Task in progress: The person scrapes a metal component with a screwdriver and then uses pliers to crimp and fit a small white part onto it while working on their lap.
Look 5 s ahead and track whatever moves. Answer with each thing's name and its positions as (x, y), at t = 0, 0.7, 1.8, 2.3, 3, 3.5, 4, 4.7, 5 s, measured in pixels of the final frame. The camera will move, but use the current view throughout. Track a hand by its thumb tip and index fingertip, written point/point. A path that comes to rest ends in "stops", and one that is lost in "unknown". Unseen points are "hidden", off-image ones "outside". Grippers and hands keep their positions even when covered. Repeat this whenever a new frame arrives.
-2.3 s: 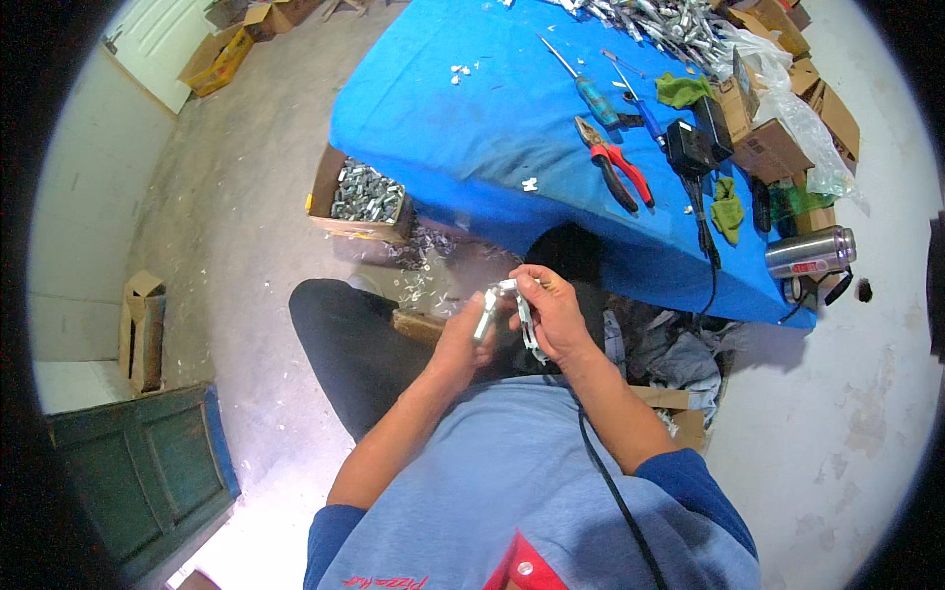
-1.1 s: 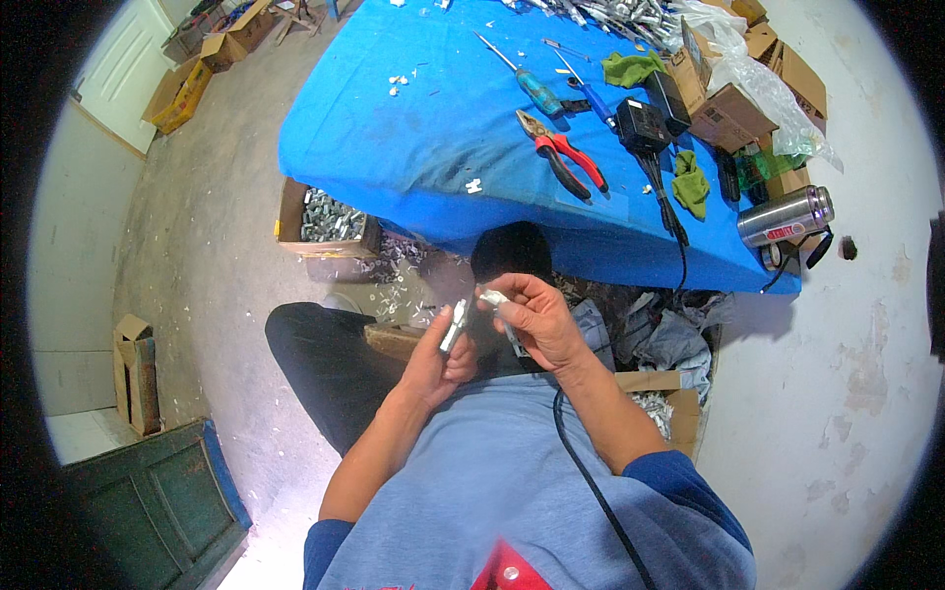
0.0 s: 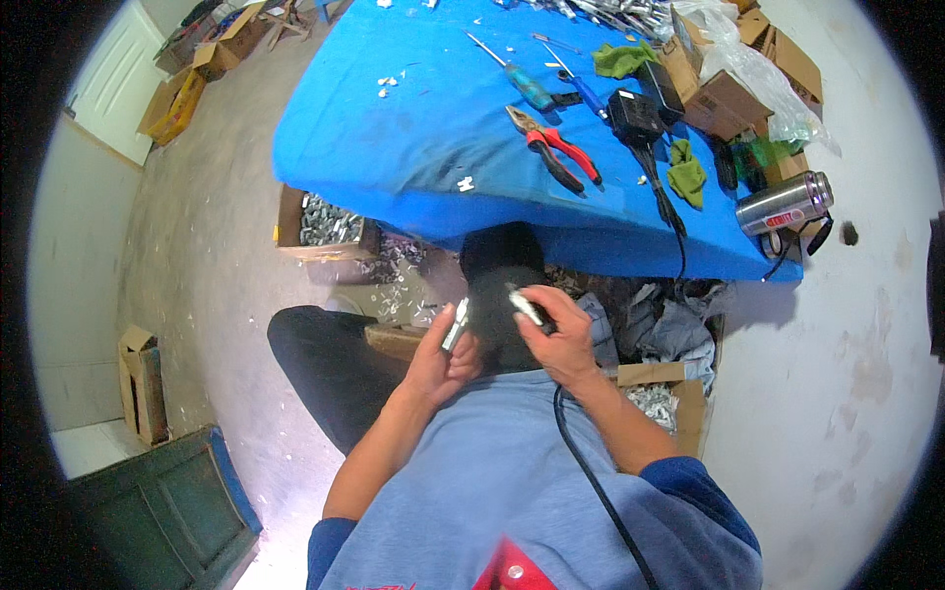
small silver metal cylinder with white tip: (455, 326) (493, 334) (492, 335) (484, 331) (461, 327) stops
left hand: (446, 304)/(450, 354) (487, 309)/(483, 359) (485, 311)/(490, 351) (475, 311)/(477, 350) (449, 309)/(449, 354) (446, 308)/(452, 352) (446, 307)/(454, 349) (455, 310)/(464, 344) (453, 308)/(466, 344)
right hand: (527, 318)/(531, 294) (587, 343)/(583, 331) (506, 328)/(497, 316) (500, 324)/(492, 307) (479, 318)/(472, 310) (475, 320)/(468, 314) (481, 315)/(474, 313) stops

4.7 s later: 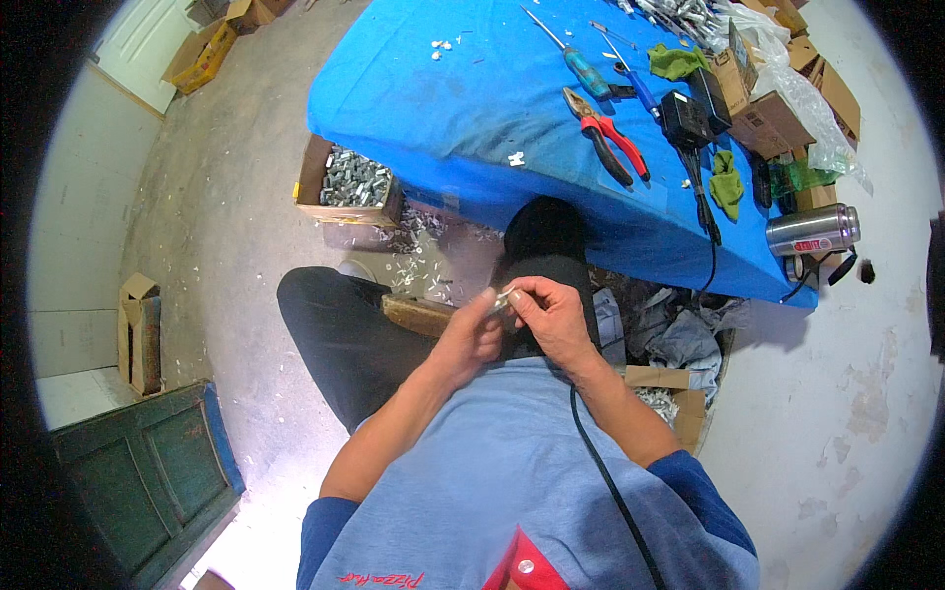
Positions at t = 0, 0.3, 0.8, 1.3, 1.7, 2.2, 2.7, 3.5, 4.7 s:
small silver metal cylinder with white tip: (495, 307) (493, 306) (498, 300) (490, 295) (482, 293) (484, 291) (482, 290) stops
red and black pliers: (596, 125) (596, 125) (596, 125) (598, 126) (603, 134) (554, 314) (528, 321) (522, 314) (518, 316)
left hand: (485, 288)/(489, 324) (483, 285)/(491, 324) (484, 290)/(488, 329) (477, 289)/(480, 324) (470, 286)/(477, 324) (469, 285)/(477, 322) (471, 288)/(475, 322) (464, 284)/(474, 318) (461, 284)/(471, 321)
right hand: (513, 295)/(505, 292) (513, 295)/(506, 292) (541, 261)/(539, 253) (600, 148)/(628, 123) (616, 153)/(607, 165) (562, 357)/(543, 336) (551, 361)/(547, 351) (544, 350)/(531, 331) (539, 357)/(532, 322)

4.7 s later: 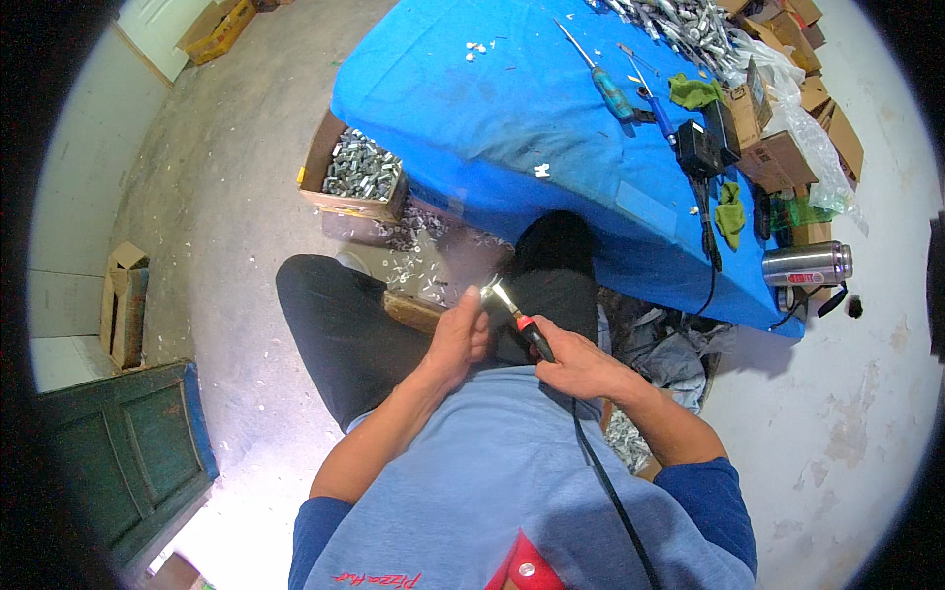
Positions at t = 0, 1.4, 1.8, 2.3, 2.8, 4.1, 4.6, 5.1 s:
small silver metal cylinder with white tip: (484, 295) (472, 298) (474, 300) (466, 304) (468, 299) (463, 309) (465, 308) (467, 315)
red and black pliers: (524, 323) (519, 322) (516, 324) (523, 320) (525, 342) (517, 343) (519, 343) (526, 351)
left hand: (471, 287)/(477, 325) (456, 284)/(452, 333) (464, 289)/(457, 333) (452, 290)/(450, 338) (450, 288)/(452, 336) (446, 290)/(445, 342) (449, 288)/(448, 341) (453, 294)/(448, 346)
right hand: (542, 365)/(536, 330) (543, 359)/(526, 305) (541, 364)/(534, 311) (547, 341)/(528, 294) (560, 375)/(511, 360) (567, 367)/(495, 369) (563, 371)/(494, 376) (564, 379)/(506, 381)

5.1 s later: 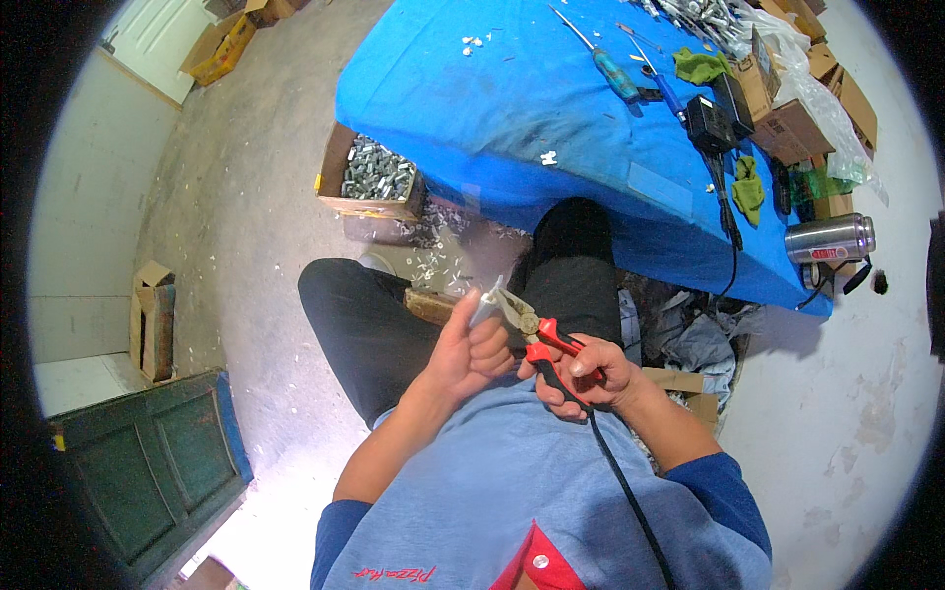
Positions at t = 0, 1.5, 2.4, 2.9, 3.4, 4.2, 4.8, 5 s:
small silver metal cylinder with white tip: (484, 308) (493, 304) (495, 306) (495, 310) (489, 301) (495, 274) (470, 286) (470, 287)
red and black pliers: (543, 341) (562, 314) (549, 318) (551, 326) (544, 319) (554, 343) (530, 339) (523, 342)
left hand: (469, 288)/(466, 340) (479, 285)/(470, 336) (484, 289)/(475, 338) (482, 288)/(475, 344) (473, 272)/(486, 310) (506, 245)/(500, 288) (457, 262)/(467, 286) (453, 263)/(472, 279)
right hand: (582, 368)/(525, 372) (580, 346)/(571, 289) (574, 349)/(560, 304) (570, 361)/(552, 333) (561, 356)/(561, 310) (560, 397)/(531, 365) (570, 375)/(518, 356) (564, 372)/(514, 364)

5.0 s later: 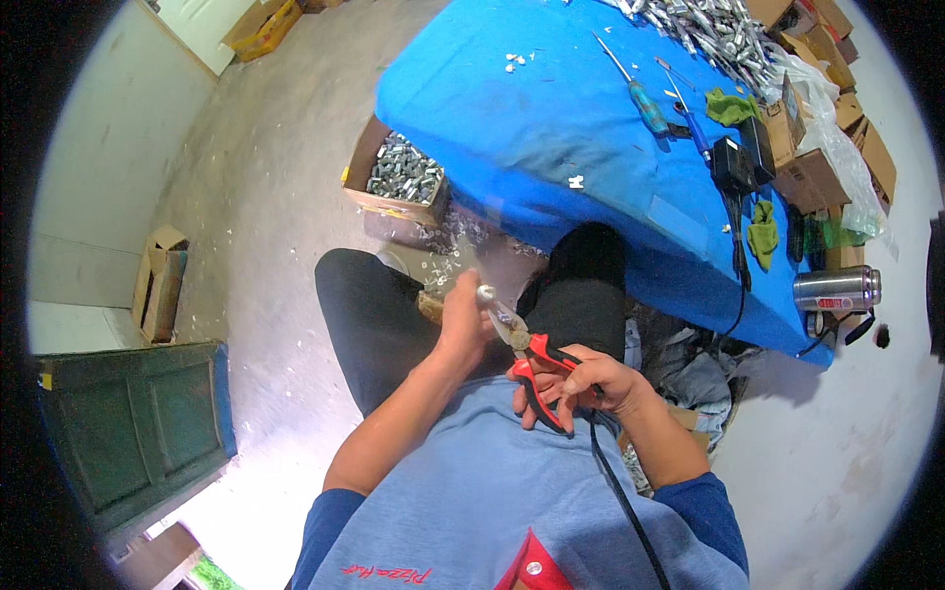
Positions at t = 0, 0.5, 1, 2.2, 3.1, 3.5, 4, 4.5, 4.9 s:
small silver metal cylinder with white tip: (484, 296) (484, 300) (493, 306) (503, 310) (517, 316) (518, 329) (523, 330) (510, 320) (514, 323)
red and black pliers: (530, 355) (522, 351) (536, 352) (541, 356) (558, 280) (547, 283) (533, 287) (570, 354) (563, 360)
left hand: (470, 271)/(487, 288) (468, 273)/(487, 293) (477, 276)/(481, 309) (483, 290)/(491, 316) (508, 289)/(517, 314) (516, 300)/(525, 325) (536, 338)/(531, 355) (525, 323)/(525, 333) (525, 328)/(522, 326)
right hand: (565, 389)/(518, 376) (563, 376)/(512, 369) (574, 374)/(531, 372) (561, 388)/(546, 388) (535, 315)/(542, 301) (539, 320)/(534, 300) (534, 324)/(530, 311) (584, 385)/(566, 374) (579, 389)/(565, 382)

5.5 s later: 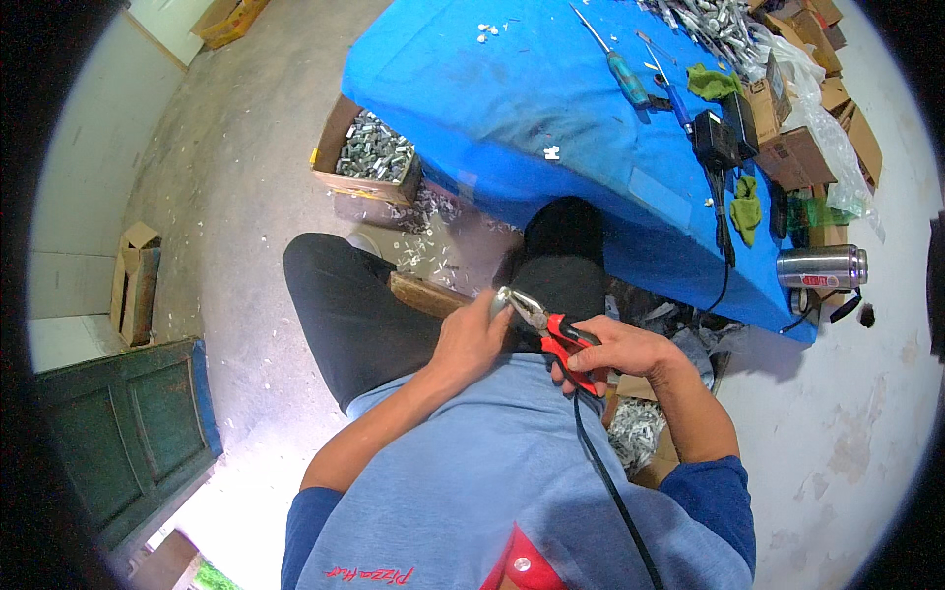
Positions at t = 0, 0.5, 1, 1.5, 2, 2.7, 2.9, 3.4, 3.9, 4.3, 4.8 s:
small silver metal cylinder with white tip: (499, 302) (503, 303) (500, 301) (507, 300) (505, 304) (506, 306) (507, 305) (519, 314) (515, 313) (513, 314) (514, 321)
red and black pliers: (554, 333) (561, 338) (551, 338) (554, 340) (563, 343) (556, 342) (556, 341) (567, 282) (549, 276) (537, 273) (537, 277)
left hand: (508, 311)/(496, 301) (511, 310)/(500, 302) (507, 310)/(496, 303) (514, 312)/(499, 303) (514, 315)/(504, 304) (514, 315)/(502, 307) (516, 315)/(503, 308) (527, 324)/(518, 316) (526, 322)/(517, 314) (525, 323)/(513, 317) (528, 331)/(522, 324)
right hand: (570, 364)/(558, 358) (576, 369)/(567, 364) (568, 369)/(557, 366) (569, 378)/(559, 370) (582, 374)/(560, 365) (575, 370)/(557, 365) (573, 369)/(556, 363) (553, 314)/(555, 299) (534, 306)/(538, 295) (532, 305)/(528, 294) (533, 309)/(529, 298)

